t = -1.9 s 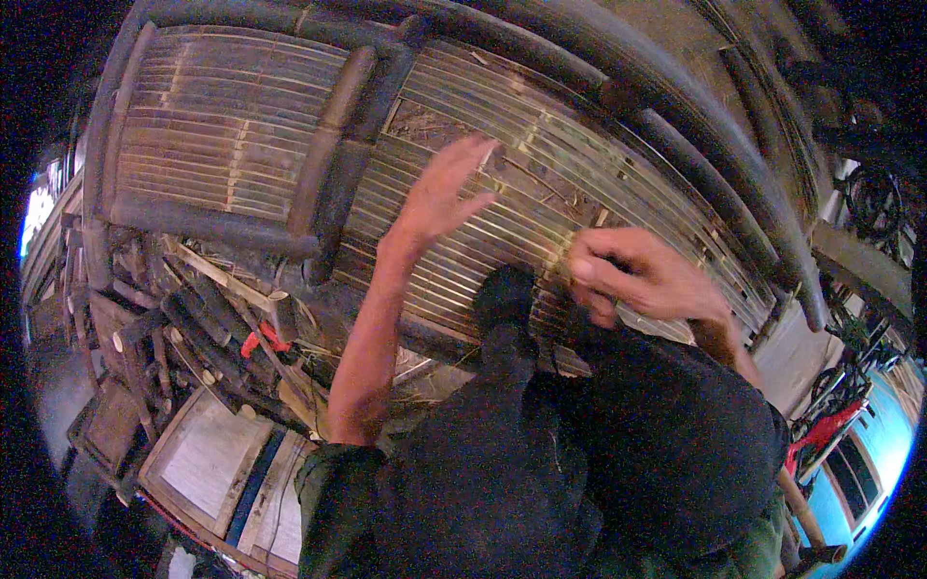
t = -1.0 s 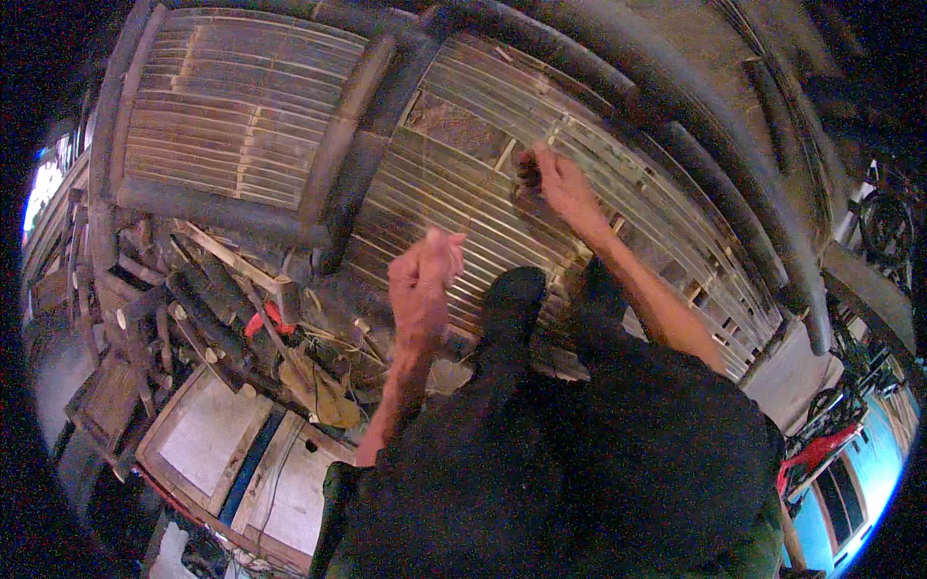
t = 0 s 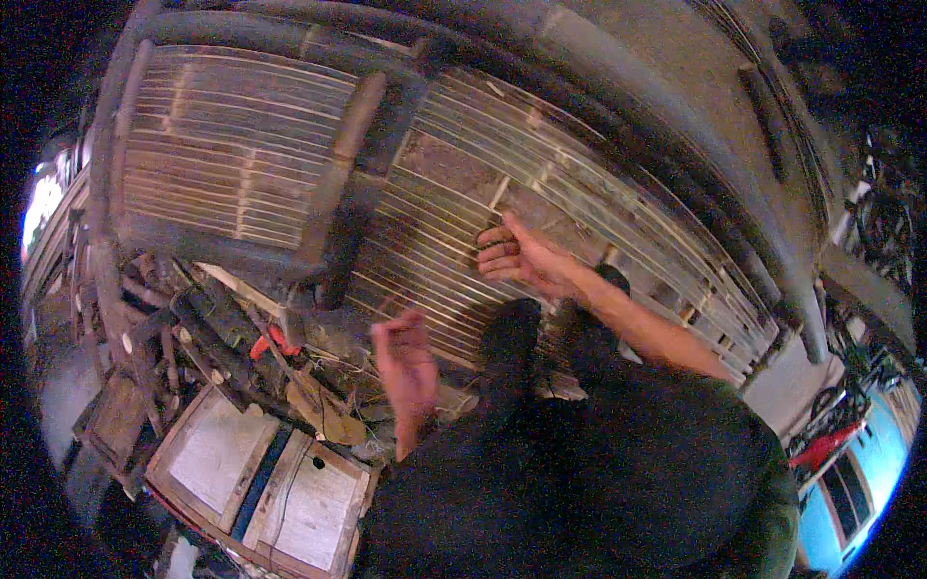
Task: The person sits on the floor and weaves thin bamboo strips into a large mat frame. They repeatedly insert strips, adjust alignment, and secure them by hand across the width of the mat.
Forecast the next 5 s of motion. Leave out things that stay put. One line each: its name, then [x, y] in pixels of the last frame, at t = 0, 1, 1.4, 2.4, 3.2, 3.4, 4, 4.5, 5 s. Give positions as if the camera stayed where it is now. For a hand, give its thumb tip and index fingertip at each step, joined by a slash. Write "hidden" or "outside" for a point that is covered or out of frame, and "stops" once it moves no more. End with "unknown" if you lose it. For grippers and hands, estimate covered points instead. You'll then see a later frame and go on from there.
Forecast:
left hand: [378, 324]/[399, 327] [577, 262]/[571, 250] [573, 268]/[569, 246] [591, 282]/[602, 267] [603, 276]/[616, 251] [601, 273]/[614, 255] [608, 274]/[614, 266] [608, 261]/[604, 251] [632, 269]/[602, 246]
right hand: [507, 215]/[487, 239] [627, 371]/[623, 356] [678, 345]/[690, 337] [598, 296]/[595, 260] [607, 290]/[607, 260] [622, 279]/[616, 264] [622, 273]/[618, 265] [626, 260]/[620, 258] [635, 258]/[626, 253]

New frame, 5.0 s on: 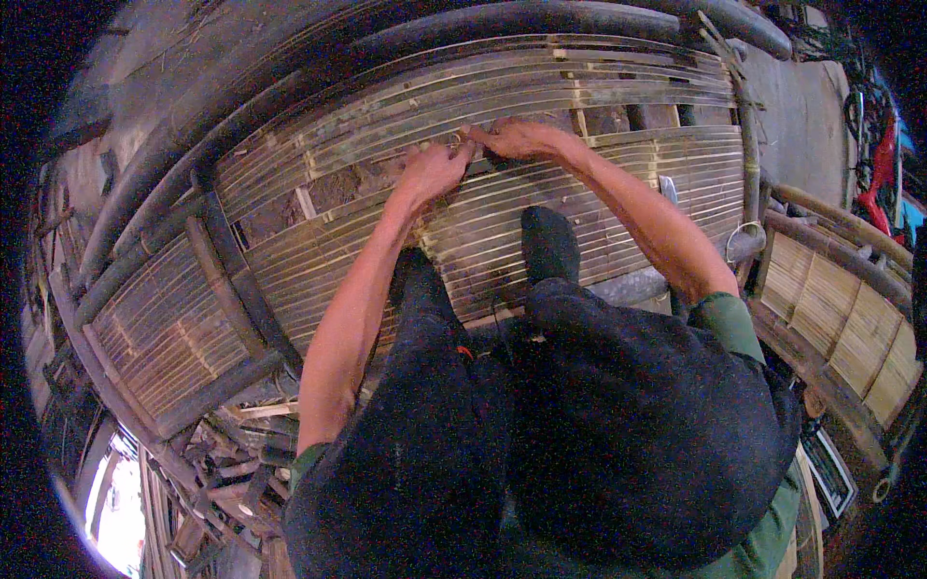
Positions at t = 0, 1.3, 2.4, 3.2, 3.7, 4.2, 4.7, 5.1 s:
thin binding cord: [463, 140] [471, 191] [439, 163] [447, 163] [435, 138] [417, 167] [424, 164] [432, 165]
left hand: [476, 146]/[450, 151] [469, 163]/[459, 145] [432, 154]/[433, 162] [415, 160]/[439, 161] [415, 168]/[415, 171] [404, 152]/[403, 141] [423, 184]/[417, 169] [422, 188]/[413, 179]
right hand: [464, 135]/[473, 136] [484, 234]/[487, 225] [430, 156]/[434, 176] [459, 170]/[475, 180] [461, 95]/[449, 126] [433, 163]/[434, 159] [429, 136]/[437, 164] [460, 137]/[466, 167]

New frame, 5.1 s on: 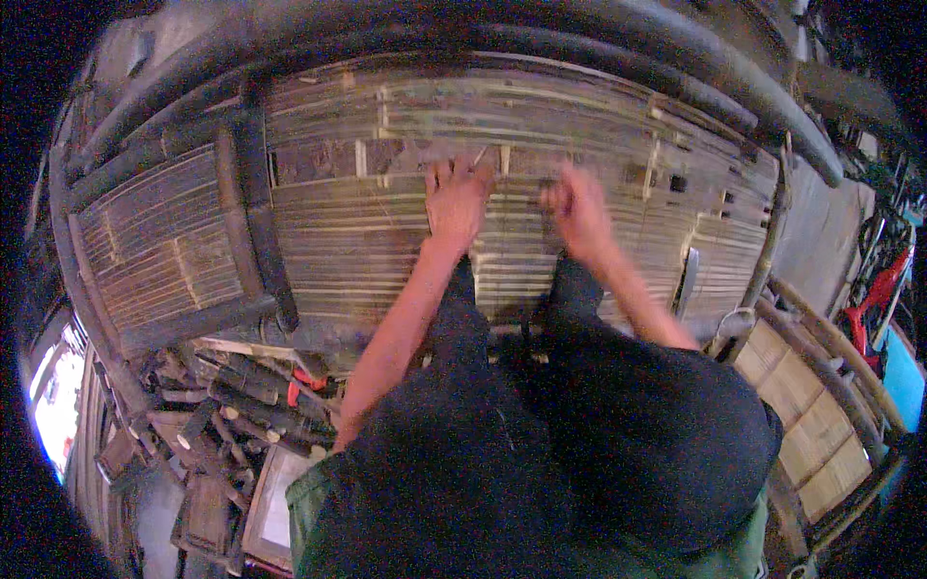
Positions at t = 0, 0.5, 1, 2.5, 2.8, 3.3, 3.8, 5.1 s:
thin binding cord: [519, 168] [584, 248] hidden hidden hidden hidden hidden hidden
thin binding cord: hidden hidden [619, 269] [619, 269] [619, 269] [619, 269] [619, 236] [765, 233]
left hand: [486, 181]/[480, 168] [501, 175]/[489, 162] [474, 172]/[470, 160] [629, 195]/[621, 184] [631, 194]/[625, 183] [638, 188]/[617, 179] [622, 175]/[609, 176] [689, 225]/[703, 193]
right hand: [556, 153]/[549, 183] [664, 299]/[657, 311] [725, 217]/[730, 212] [736, 220]/[739, 214] [651, 221]/[660, 212] [814, 250]/[816, 227] [638, 180]/[630, 187] [811, 264]/[803, 267]

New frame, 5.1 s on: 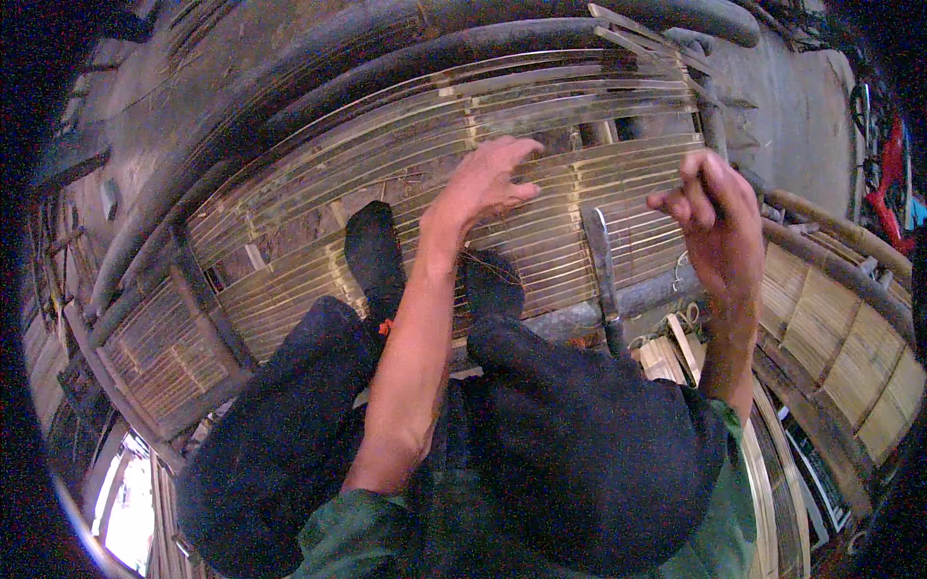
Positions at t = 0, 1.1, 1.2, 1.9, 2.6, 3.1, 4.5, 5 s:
machete with dark handle: [605, 285] [644, 334] [658, 320] [626, 280] stops
thin binding cord: [587, 156] [689, 254] [731, 268] [740, 219] [717, 188] [618, 163] [474, 170] [510, 170]
left hand: [535, 190]/[537, 145] [656, 53]/[651, 75] [717, 78]/[702, 97] [774, 113]/[718, 79] [823, 67]/[778, 7] [582, 176]/[570, 191] [472, 142]/[480, 167] [568, 148]/[540, 176]
right hand: [706, 157]/[690, 170] [620, 359]/[641, 343] [629, 350]/[650, 338] [692, 196]/[705, 154] [827, 215]/[803, 229] [702, 160]/[698, 155] [484, 179]/[477, 169] [501, 201]/[488, 199]

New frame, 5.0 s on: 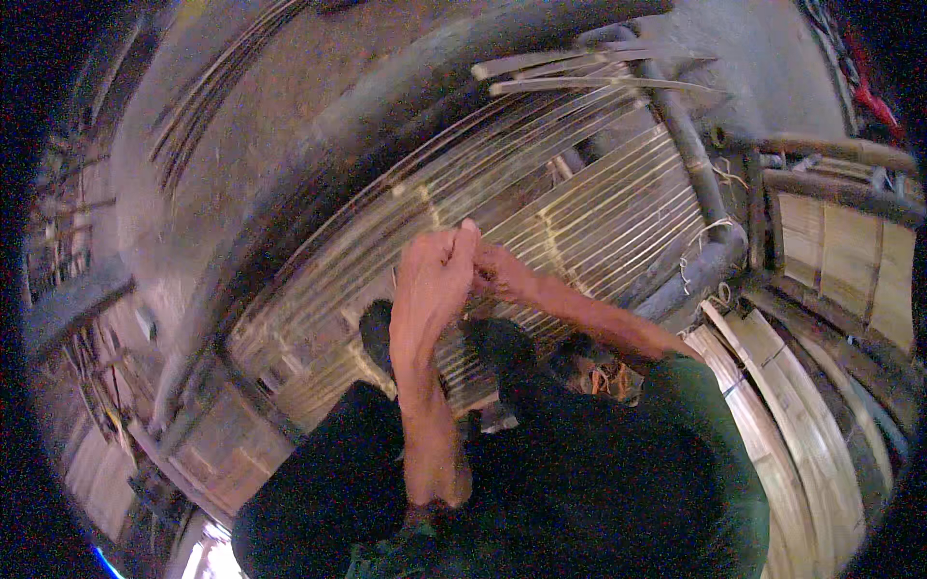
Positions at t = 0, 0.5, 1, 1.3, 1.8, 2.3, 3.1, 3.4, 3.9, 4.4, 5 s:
machete with dark handle: [642, 291] [642, 291] [642, 291] [642, 291] [642, 291] [642, 291] [642, 291] [642, 291] [640, 304] [622, 317] [622, 317]
thin binding cord: [475, 246] [673, 260] hidden hidden hidden hidden hidden hidden hidden hidden hidden
thin binding cord: hidden hidden hidden hidden hidden hidden hidden hidden [713, 150] [785, 315] [613, 229]
left hand: [499, 228]/[489, 255] [558, 173]/[540, 180] [570, 175]/[554, 180] [556, 182]/[554, 189] [604, 328]/[600, 328] [564, 202]/[548, 196] [600, 227]/[576, 194] [634, 282]/[618, 255] [639, 324]/[630, 310] [660, 249]/[656, 230] [647, 290]/[643, 293]
right hand: [484, 267]/[474, 266] [780, 356]/[766, 355] [692, 291]/[701, 272] [636, 167]/[641, 149] [629, 155]/[630, 142] [604, 207]/[611, 197] [685, 144]/[688, 133] [688, 135]/[690, 123] [712, 158]/[719, 146] [857, 367]/[852, 381] [670, 206]/[678, 207]

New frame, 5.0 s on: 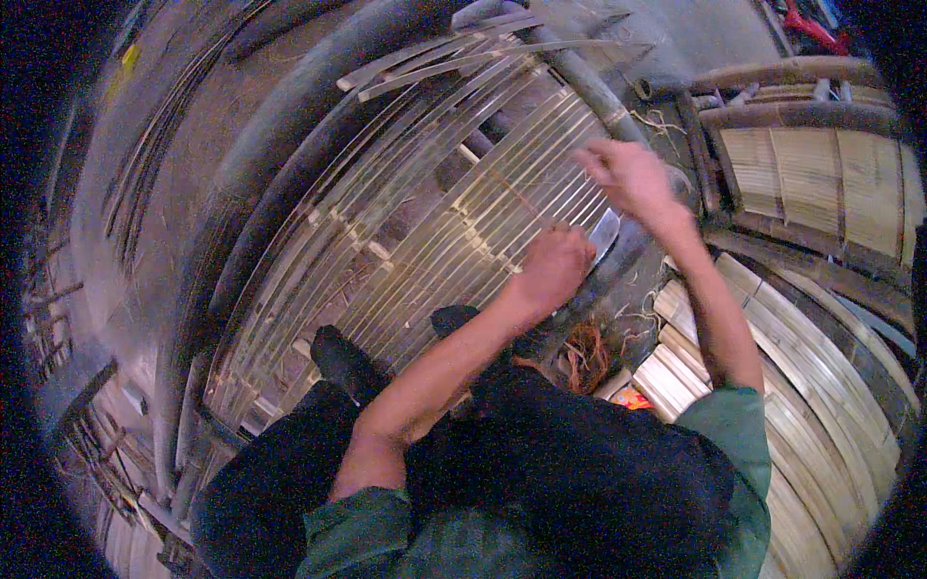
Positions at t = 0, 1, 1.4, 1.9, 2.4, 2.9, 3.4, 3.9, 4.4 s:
thin binding cord: [529, 203] [489, 145] [474, 158] [479, 164] [574, 151] [317, 93] [395, 93] [542, 80] [610, 209]
left hand: [583, 256]/[580, 261] [467, 159]/[468, 168] [472, 163]/[469, 165] [460, 159]/[479, 158] [577, 213]/[566, 198] [210, 83]/[251, 58] [165, 81]/[241, 53] outside/[496, 32] [446, 193]/[415, 163]
right hand: [582, 162]/[593, 162] [510, 134]/[520, 127] [470, 155]/[483, 171] [489, 171]/[487, 168] [624, 91]/[601, 93] [500, 181]/[493, 194] [471, 130]/[482, 148] [513, 108]/[515, 132] [735, 231]/[727, 245]

